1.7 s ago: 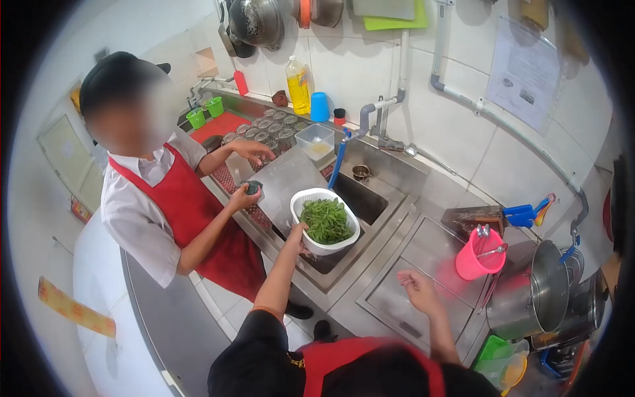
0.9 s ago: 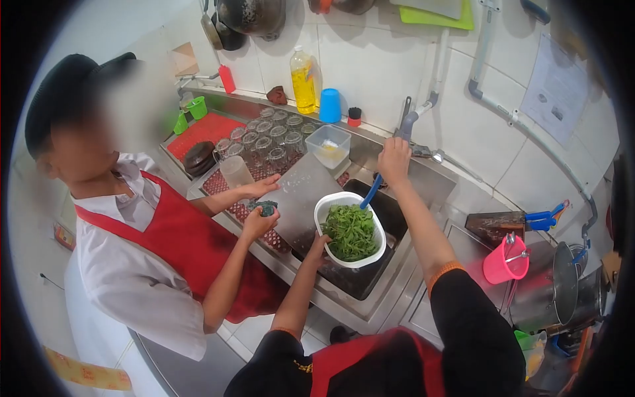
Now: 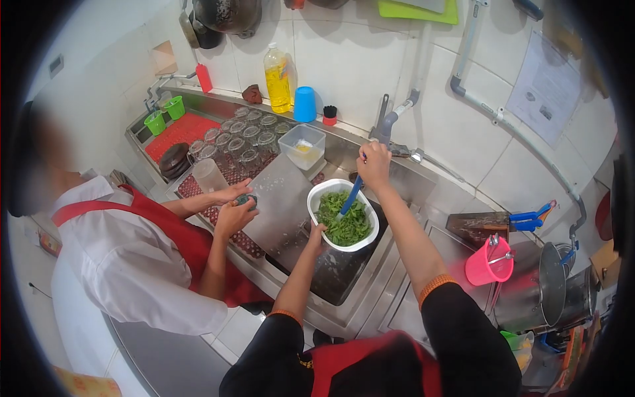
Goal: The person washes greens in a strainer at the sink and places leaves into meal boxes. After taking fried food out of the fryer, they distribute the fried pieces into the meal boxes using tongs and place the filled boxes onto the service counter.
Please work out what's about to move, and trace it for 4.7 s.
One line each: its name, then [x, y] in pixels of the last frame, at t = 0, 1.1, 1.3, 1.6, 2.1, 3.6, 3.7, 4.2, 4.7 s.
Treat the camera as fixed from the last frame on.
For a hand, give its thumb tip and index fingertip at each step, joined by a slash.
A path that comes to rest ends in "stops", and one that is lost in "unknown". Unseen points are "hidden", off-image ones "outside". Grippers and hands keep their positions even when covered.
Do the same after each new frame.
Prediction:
white strainer basket with greens: [342, 215] [342, 212] [346, 228] [337, 250] [342, 271] [372, 296] [370, 296] [370, 295] [363, 287]
white plastic bowl: [342, 218] [342, 216] [346, 231] [337, 253] [342, 274] [371, 299] [370, 299] [371, 298] [382, 315]
left hand: [326, 227]/[323, 218] [328, 229]/[316, 218] [327, 238]/[322, 228] [316, 263]/[314, 250] [317, 286]/[313, 272] [337, 295]/[332, 287] [334, 295]/[331, 287] [340, 289]/[335, 288] [330, 280]/[328, 287]
right hand: [362, 158]/[363, 156] [360, 156]/[362, 155] [355, 151]/[361, 152] [356, 144]/[358, 139] [361, 150]/[365, 134] [403, 297]/[410, 297] [402, 299]/[410, 300] [408, 295]/[403, 290] [399, 302]/[399, 286]

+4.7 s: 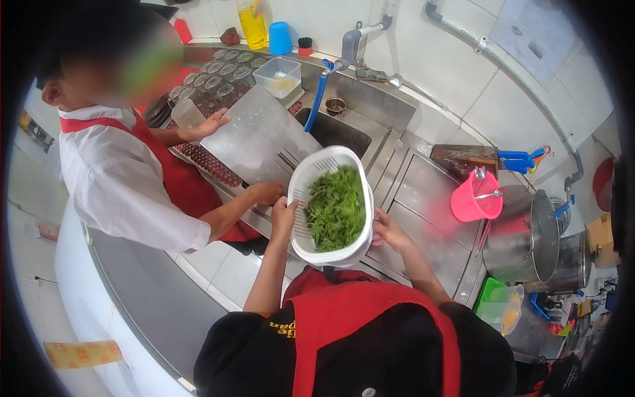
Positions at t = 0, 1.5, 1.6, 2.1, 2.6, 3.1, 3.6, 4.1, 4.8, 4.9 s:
white strainer basket with greens: [331, 205] [276, 245] [274, 246] [266, 248] [273, 245] [284, 239] [343, 205] [383, 208] [364, 215] [358, 221]
white plastic bowl: [353, 238] [311, 160] [307, 160] [323, 151] [351, 135] [365, 121] [395, 212] [390, 217] [376, 228] [376, 228]
sliding steel ice bin lid: [422, 250] [422, 250] [422, 250] [422, 250] [422, 250] [422, 250] [422, 250] [422, 250] [448, 252] [448, 251]
left hand: [297, 198]/[296, 205] [242, 243]/[241, 248] [240, 245]/[239, 250] [233, 247]/[233, 253] [239, 245]/[238, 251] [248, 237]/[245, 243] [304, 192]/[296, 201] [351, 185]/[344, 187] [328, 203]/[326, 196] [325, 205]/[321, 199]
right hand: [370, 223]/[372, 207] [327, 127]/[332, 133] [320, 127]/[328, 132] [324, 115]/[327, 115] [324, 111]/[322, 106] [371, 97]/[368, 86] [401, 219]/[405, 200] [415, 226]/[412, 212] [439, 280]/[443, 271] [441, 277]/[444, 268]

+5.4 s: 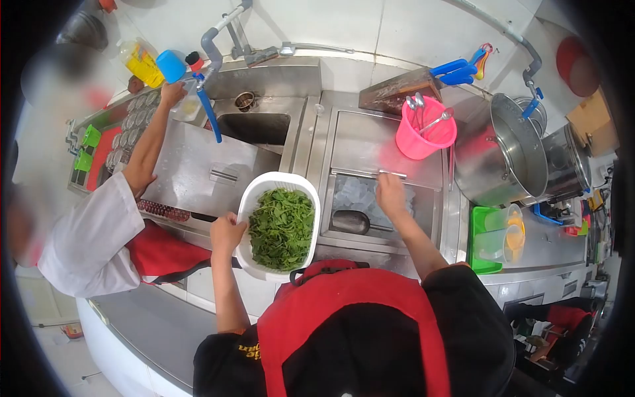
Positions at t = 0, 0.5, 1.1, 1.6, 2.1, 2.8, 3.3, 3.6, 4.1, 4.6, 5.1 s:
white strainer basket with greens: [278, 226] [273, 220] [259, 218] [260, 215] [258, 212] [281, 221] [278, 226] [279, 223] [278, 225] [431, 340] [482, 378]
white plastic bowl: [281, 230] [281, 230] [281, 230] [281, 230] [281, 230] [281, 230] [280, 230] [281, 225] [278, 230] [427, 339] [479, 376]
sliding steel ice bin lid: [382, 151] [383, 153] [383, 153] [383, 153] [383, 153] [383, 153] [381, 153] [382, 205] [380, 213] stops
metal ice scoop: [352, 222] [351, 220] [358, 225] [372, 212] [334, 203] [362, 217] [350, 223] hidden hidden hidden hidden
scoopful of ice cubes: hidden hidden hidden [370, 211] [319, 211] hidden hidden hidden hidden hidden hidden
left hand: [244, 223]/[235, 225] [237, 219]/[235, 224] [232, 217]/[231, 221] [230, 215]/[231, 218] [230, 215]/[232, 218] [245, 221]/[239, 224] [253, 234]/[253, 227] [258, 244]/[260, 231] [244, 245]/[241, 219] [389, 353]/[404, 328] [467, 377]/[479, 365]
right hand: [377, 187]/[379, 182] [364, 229]/[367, 229] [361, 224]/[366, 224] [395, 212]/[398, 215] [358, 199]/[370, 198] [384, 228]/[387, 220] [389, 190]/[391, 175] [381, 238]/[385, 227] [314, 256]/[311, 233] [433, 369]/[445, 342] outside/[480, 389]

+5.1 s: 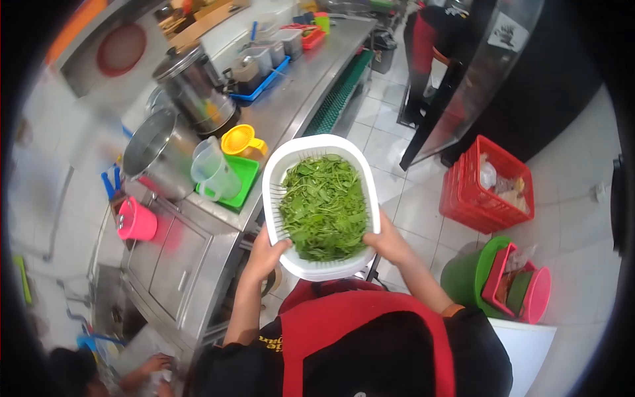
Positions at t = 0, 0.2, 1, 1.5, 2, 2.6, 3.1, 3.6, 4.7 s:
white strainer basket with greens: [321, 207] [355, 162] [365, 68] [368, 46] [382, 35] [378, 20] [378, 13] [399, 8] [414, 14]
white plastic bowl: [321, 211] [354, 167] [365, 70] [368, 46] [382, 36] [378, 20] [377, 14] [398, 10] [414, 14]
green leafy sprig: hidden hidden hidden [377, 37] [389, 16] [391, 4] [402, 2] outside [424, 6]
left hand: [289, 240]/[286, 217] [310, 177]/[316, 171] [352, 75]/[350, 72] [359, 51]/[355, 48] [372, 37]/[372, 36] [375, 21]/[370, 21] [373, 13]/[371, 14] [392, 7]/[391, 8] [407, 12]/[407, 13]
right hand: [367, 236]/[363, 201] [390, 193]/[388, 164] [383, 59]/[383, 58] [377, 45]/[378, 46] [393, 22]/[393, 22] [392, 9]/[392, 9] [405, 7]/[405, 6] [412, 4]/[414, 4] [426, 9]/[427, 10]

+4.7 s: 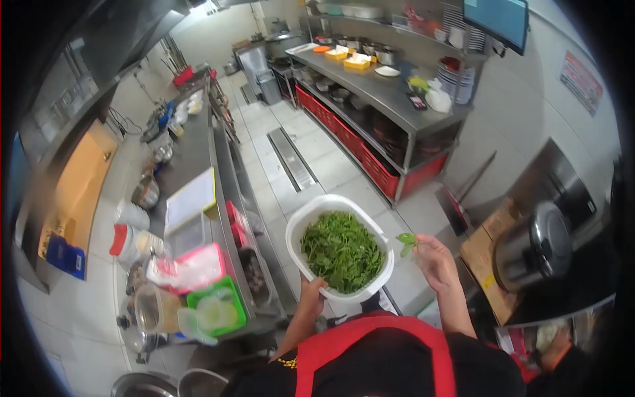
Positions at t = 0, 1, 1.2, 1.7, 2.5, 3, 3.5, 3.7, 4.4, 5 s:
white strainer basket with greens: [339, 248] [291, 103] [300, 92] [304, 66] [324, 47] [327, 45] [324, 45] [324, 45] [310, 52] [308, 52]
white plastic bowl: [339, 251] [290, 108] [300, 96] [303, 69] [325, 50] [327, 48] [325, 49] [325, 49] [310, 55] [309, 56]
green leafy sprig: [407, 242] [360, 67] [365, 64] [362, 45] [361, 50] stops
green leafy sprig: hidden hidden hidden hidden hidden hidden [329, 37] [329, 35] [336, 38] [338, 45]
left hand: [323, 282]/[311, 263] [281, 104]/[280, 105] [291, 92]/[292, 93] [299, 61]/[298, 63] [313, 42]/[314, 42] [316, 40]/[316, 40] [314, 41]/[313, 41] [314, 41]/[313, 42] [302, 46]/[301, 48] [301, 48]/[299, 50]
right hand: [421, 248]/[418, 235] [360, 67]/[361, 65] [364, 64]/[365, 63] [363, 45]/[363, 43] [361, 50]/[362, 50] [333, 34]/[333, 34] [331, 33]/[331, 33] [331, 31]/[331, 32] [338, 35]/[337, 36] [341, 42]/[341, 42]

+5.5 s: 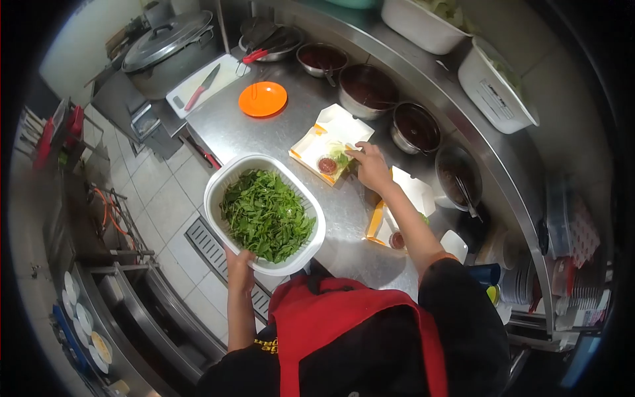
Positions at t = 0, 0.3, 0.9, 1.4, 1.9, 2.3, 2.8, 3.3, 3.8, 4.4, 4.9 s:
white strainer basket with greens: [264, 213] [281, 212] hidden [588, 172] [588, 172] hidden hidden hidden hidden hidden hidden
white plastic bowl: [264, 216] [279, 214] [578, 240] [570, 178] [570, 178] hidden hidden hidden hidden hidden hidden
wire mesh skimmer: [256, 36] [256, 36] [256, 36] [256, 36] [263, 31] [275, 21] [207, 58] [132, 37] [47, 128] [63, 114] [105, 49]
red-handled fryer basket with fried pieces: hidden hidden hidden hidden hidden [126, 56] [126, 56] [126, 56] [126, 56] [122, 51] [110, 51]
left hand: [251, 255]/[235, 228] [243, 260]/[249, 232] unknown
right hand: [364, 165]/[349, 154] [352, 286]/[341, 243] unknown

